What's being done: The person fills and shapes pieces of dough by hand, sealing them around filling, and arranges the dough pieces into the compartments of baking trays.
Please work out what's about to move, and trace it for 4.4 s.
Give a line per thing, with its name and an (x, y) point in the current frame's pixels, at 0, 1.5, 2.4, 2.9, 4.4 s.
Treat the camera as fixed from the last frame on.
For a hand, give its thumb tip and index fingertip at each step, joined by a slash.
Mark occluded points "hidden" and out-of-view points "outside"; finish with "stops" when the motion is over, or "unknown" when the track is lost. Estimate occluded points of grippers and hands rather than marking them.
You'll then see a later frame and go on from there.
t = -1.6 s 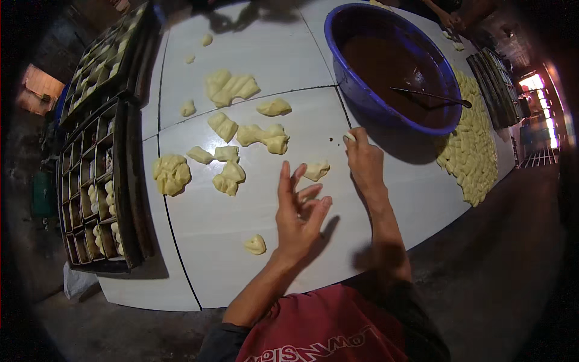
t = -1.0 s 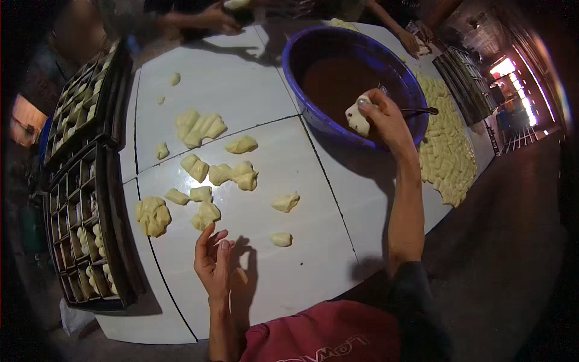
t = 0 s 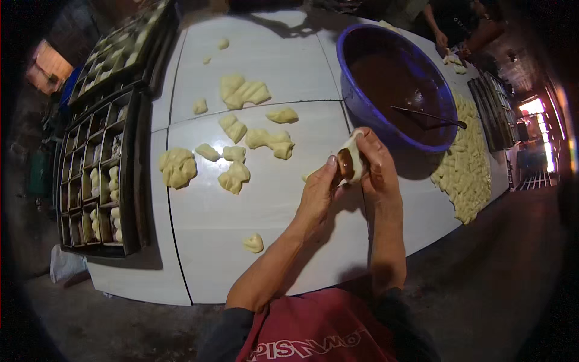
pale dough piece: (351, 159) (316, 198) stops
pale dough piece: (306, 178) (306, 178) (323, 176) (339, 183) (340, 159)
left hand: (333, 160)/(347, 160) (311, 196)/(312, 192) (318, 190)/(310, 176) (343, 182)/(328, 145) (320, 160)/(324, 157)
right hand: (365, 137)/(361, 137) (313, 191)/(320, 184) (325, 176)/(322, 170) (335, 192)/(339, 175) (347, 166)/(349, 147)

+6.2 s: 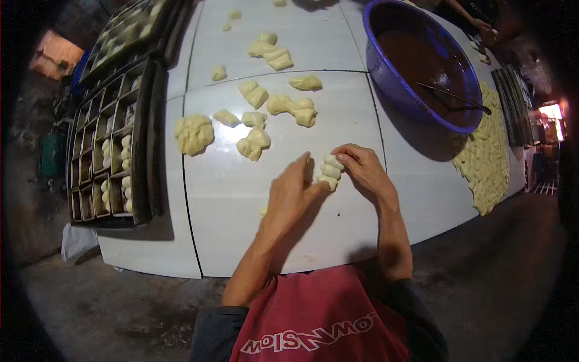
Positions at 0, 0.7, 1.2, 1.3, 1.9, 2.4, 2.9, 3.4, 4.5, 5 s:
pale dough piece: (331, 171) (230, 173) (85, 212) (85, 212) stops
pale dough piece: (333, 161) (232, 159) (84, 207) (85, 206) (87, 200) stops
filled dough roll: (327, 183) (231, 186) (86, 216) stops
pale dough piece: (259, 138) (259, 138) (259, 138) (259, 138) (259, 138) (259, 138) (253, 145) (305, 166) (345, 169) (417, 117)
pale dough piece: (254, 119) (254, 119) (254, 119) (254, 119) (254, 119) (254, 119) (254, 119) (284, 144) stops
left hand: (322, 182)/(306, 154) (242, 189)/(206, 157) (94, 211)/(80, 202) (100, 211)/(91, 202) (91, 206)/(83, 202) (82, 226)/(73, 215) (230, 177)/(222, 156) (257, 163)/(257, 136) (331, 170)/(328, 151) (388, 174)/(381, 144)
right hand: (339, 155)/(334, 155) (234, 158)/(235, 157) (84, 198)/(88, 194) (93, 199)/(95, 194) (114, 148)/(117, 143) (132, 110)/(142, 103) (255, 141)/(269, 135) (311, 156)/(307, 155) (341, 174)/(347, 169) (430, 110)/(425, 106)

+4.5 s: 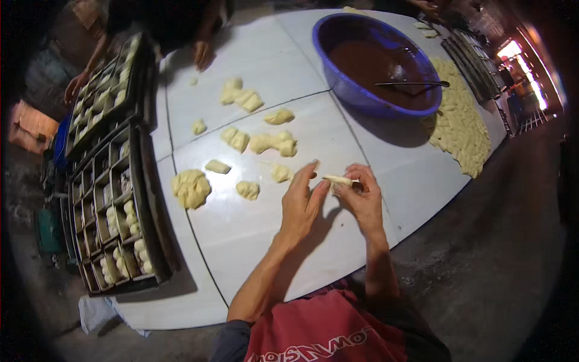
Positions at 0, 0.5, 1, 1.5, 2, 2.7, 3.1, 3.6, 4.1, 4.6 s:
pale dough piece: (338, 180) (388, 114) (374, 93) (344, 152) (308, 173) (311, 202) (311, 207) (317, 208) stops
pale dough piece: (280, 172) (280, 172) (280, 172) (280, 172) (280, 172) (280, 172) (280, 172) (287, 174) (310, 188) (331, 162)
left hand: (327, 185)/(320, 169) (377, 172)/(363, 149) (341, 178)/(336, 171) (331, 156)/(340, 154) (307, 177)/(307, 172) (307, 197)/(315, 188) (309, 197)/(312, 196) (290, 175)/(280, 169) (304, 192)/(302, 184) (253, 194)/(248, 187)
right hand: (337, 185)/(340, 180) (396, 105)/(391, 103) (370, 97)/(372, 100) (355, 136)/(350, 133) (314, 184)/(312, 178) (314, 193)/(322, 187) (313, 205)/(317, 199) (314, 189)/(319, 175) (313, 187)/(310, 177) (325, 170)/(341, 146)

